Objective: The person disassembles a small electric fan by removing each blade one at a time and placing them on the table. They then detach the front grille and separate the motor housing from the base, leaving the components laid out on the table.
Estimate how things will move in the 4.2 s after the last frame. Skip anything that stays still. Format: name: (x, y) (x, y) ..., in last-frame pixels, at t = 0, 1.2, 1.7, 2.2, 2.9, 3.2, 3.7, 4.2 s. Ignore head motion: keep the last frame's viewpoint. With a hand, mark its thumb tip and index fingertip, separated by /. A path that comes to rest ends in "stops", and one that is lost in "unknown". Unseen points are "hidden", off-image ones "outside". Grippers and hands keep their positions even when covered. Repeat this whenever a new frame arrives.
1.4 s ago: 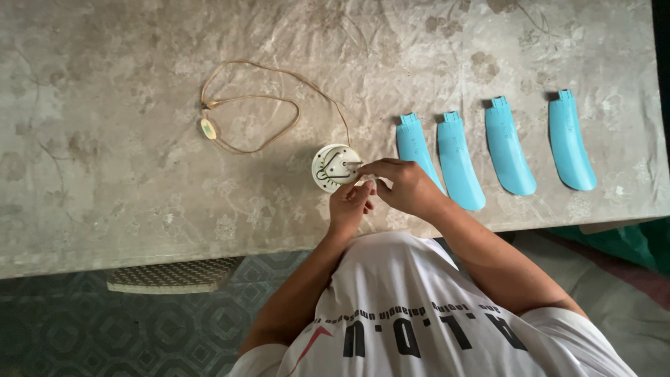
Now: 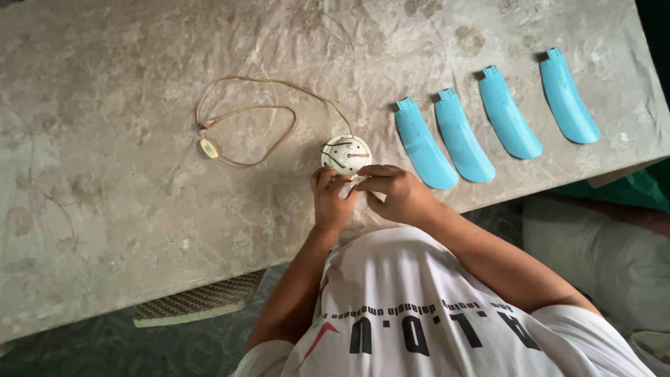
white fan motor housing with hook and cord: (345, 158) (342, 159) (339, 159) (334, 159) (330, 157) (332, 158) (336, 164) (339, 169)
small white wiping cloth: (351, 185) (355, 182) (354, 183) (350, 183) (350, 170) (357, 158) (358, 148) (386, 164)
left hand: (355, 187)/(351, 177) (363, 183)/(361, 165) (366, 183)/(360, 167) (366, 179)/(362, 163) (349, 176)/(346, 167) (333, 177)/(311, 161) (328, 169)/(318, 158) (330, 173)/(317, 151)
right hand: (372, 194)/(359, 188) (369, 176)/(368, 164) (366, 186)/(361, 173) (369, 179)/(355, 172) (363, 163)/(358, 151) (356, 165)/(355, 152) (376, 159)/(364, 142) (382, 168)/(384, 148)

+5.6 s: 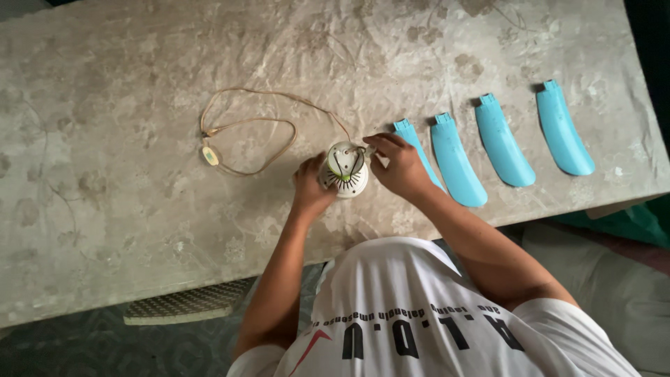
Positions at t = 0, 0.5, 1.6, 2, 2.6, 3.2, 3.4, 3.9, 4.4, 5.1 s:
small white wiping cloth: (370, 151) (380, 152) (372, 151) (377, 153) (385, 155) (368, 185) (368, 187) (367, 187) (369, 185) (375, 192)
left hand: (336, 183)/(323, 150) (358, 176)/(353, 146) (355, 175)/(349, 145) (355, 176)/(350, 145) (357, 174)/(350, 144) (361, 176)/(354, 146) (363, 175)/(356, 147) (351, 179)/(346, 157) (341, 182)/(339, 182) (343, 185)/(334, 164)
right hand: (374, 157)/(366, 139) (383, 159)/(379, 147) (376, 158)/(371, 146) (384, 158)/(367, 140) (388, 163)/(378, 146) (379, 190)/(372, 178) (381, 192)/(372, 179) (378, 192)/(371, 179) (367, 190)/(367, 180) (379, 201)/(375, 190)

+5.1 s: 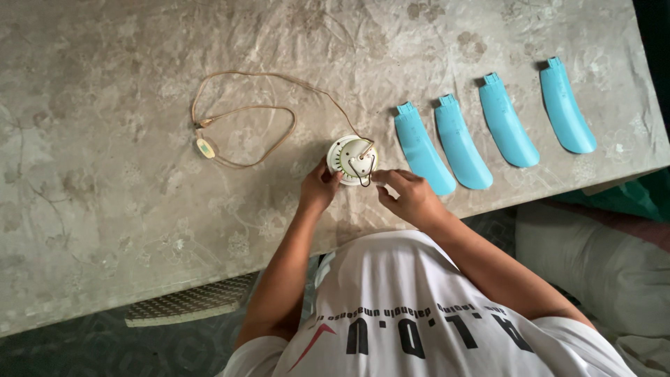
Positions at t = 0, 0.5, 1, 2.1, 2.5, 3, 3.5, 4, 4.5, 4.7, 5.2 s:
small white wiping cloth: (377, 179) (378, 178) (382, 173) hidden hidden hidden (399, 182) (384, 184) (376, 190) (381, 187) (393, 179)
left hand: (342, 174)/(332, 153) (342, 175)/(331, 154) (342, 175)/(331, 154) (341, 176)/(332, 155) (342, 176)/(332, 156) (342, 175)/(333, 156) (350, 182)/(338, 165) (344, 183)/(330, 166) (343, 182)/(330, 166) (344, 181)/(332, 165) (351, 176)/(339, 162)
right hand: (381, 188)/(376, 177) (380, 182)/(376, 171) (379, 182)/(380, 159) (377, 193)/(371, 175) (379, 198)/(369, 185) (388, 179)/(379, 169) (390, 187)/(393, 166) (395, 193)/(385, 171) (379, 191)/(376, 182) (382, 194)/(373, 179) (392, 186)/(391, 172)

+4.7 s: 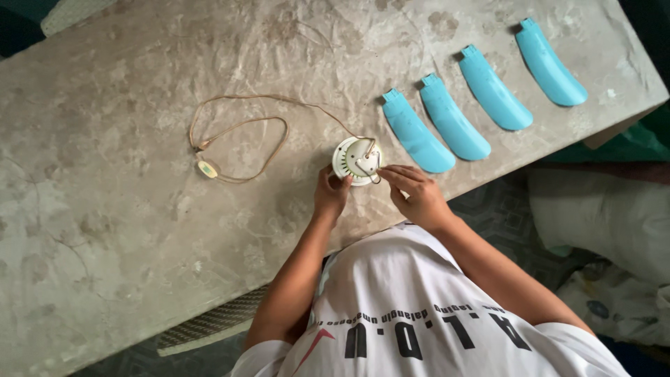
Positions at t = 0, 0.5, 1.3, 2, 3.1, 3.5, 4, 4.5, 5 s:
white fan motor housing with hook and cord: (357, 160) (364, 157) (359, 155) (370, 152) (350, 160) (364, 154) stops
small white wiping cloth: (388, 177) (399, 168) (394, 162) (413, 158) hidden hidden hidden (397, 163) (395, 166)
left hand: (351, 178)/(336, 165) (357, 173)/(341, 160) (352, 171)/(339, 159) (363, 168)/(348, 156) (343, 174)/(331, 162) (356, 170)/(342, 159) (362, 171)/(346, 157) (361, 177)/(342, 163) (388, 174)/(382, 164)
right hand: (390, 184)/(379, 171) (399, 175)/(396, 161) (395, 161)/(394, 152) (406, 167)/(409, 152) (383, 173)/(374, 159) (401, 171)/(393, 160) (406, 165)/(398, 162) (401, 167)/(398, 156) (403, 177)/(391, 170)

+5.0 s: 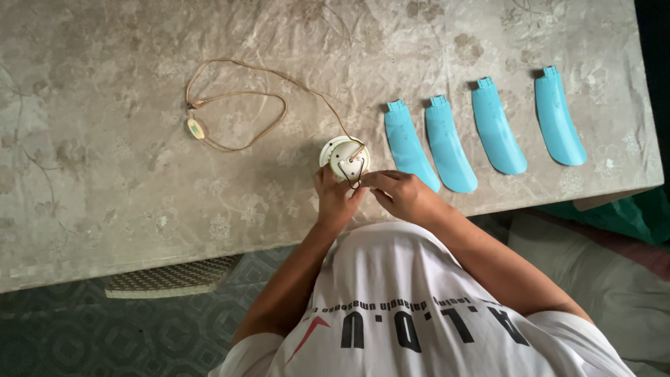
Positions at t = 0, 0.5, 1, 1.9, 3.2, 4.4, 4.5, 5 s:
small white wiping cloth: (369, 179) (366, 181) (373, 184) (369, 183) (379, 174) stops
left hand: (364, 185)/(359, 174) (364, 185)/(357, 165) (368, 189)/(360, 173) (340, 179)/(324, 162) (349, 174)/(327, 163) stops
right hand: (375, 191)/(364, 181) (371, 187)/(369, 173) (373, 190)/(379, 177) (373, 186)/(376, 181) (385, 187)/(381, 169) (390, 183)/(382, 171) (389, 182)/(382, 171) (382, 182)/(384, 168)

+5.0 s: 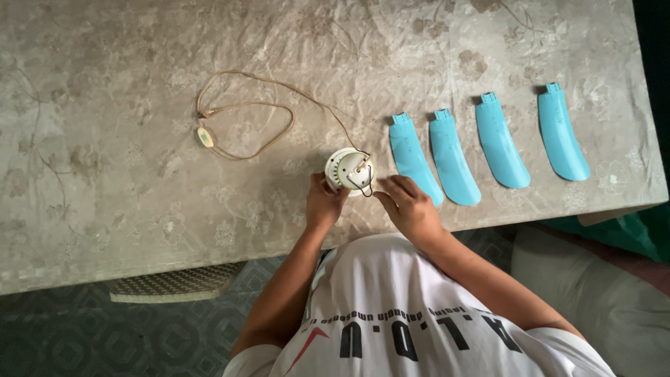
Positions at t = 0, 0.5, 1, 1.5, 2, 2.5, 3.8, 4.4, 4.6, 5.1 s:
white fan motor housing with hook and cord: (351, 171) (349, 170) (350, 170) (349, 171) (350, 170) (349, 173) (350, 171) (349, 175) (344, 174) (335, 174)
small white wiping cloth: (379, 186) (387, 186) (395, 186) (376, 179) (378, 174) (384, 185) (357, 190) (351, 198) (351, 198) (343, 197)
left hand: (350, 185)/(328, 174) (350, 186)/(327, 176) (350, 186)/(328, 175) (349, 185)/(326, 176) (350, 186)/(327, 176) (336, 178)/(323, 177) (347, 190)/(335, 191) (346, 193)/(328, 177) (339, 196)/(319, 179) (343, 205)/(344, 195)
right hand: (379, 195)/(381, 181) (383, 203)/(371, 186) (387, 185)/(384, 171) (385, 186)/(374, 173) (390, 191)/(378, 169) (399, 187)/(384, 167) (357, 195)/(370, 189) (363, 217)/(356, 205) (362, 210)/(358, 201) (354, 216)/(343, 204)

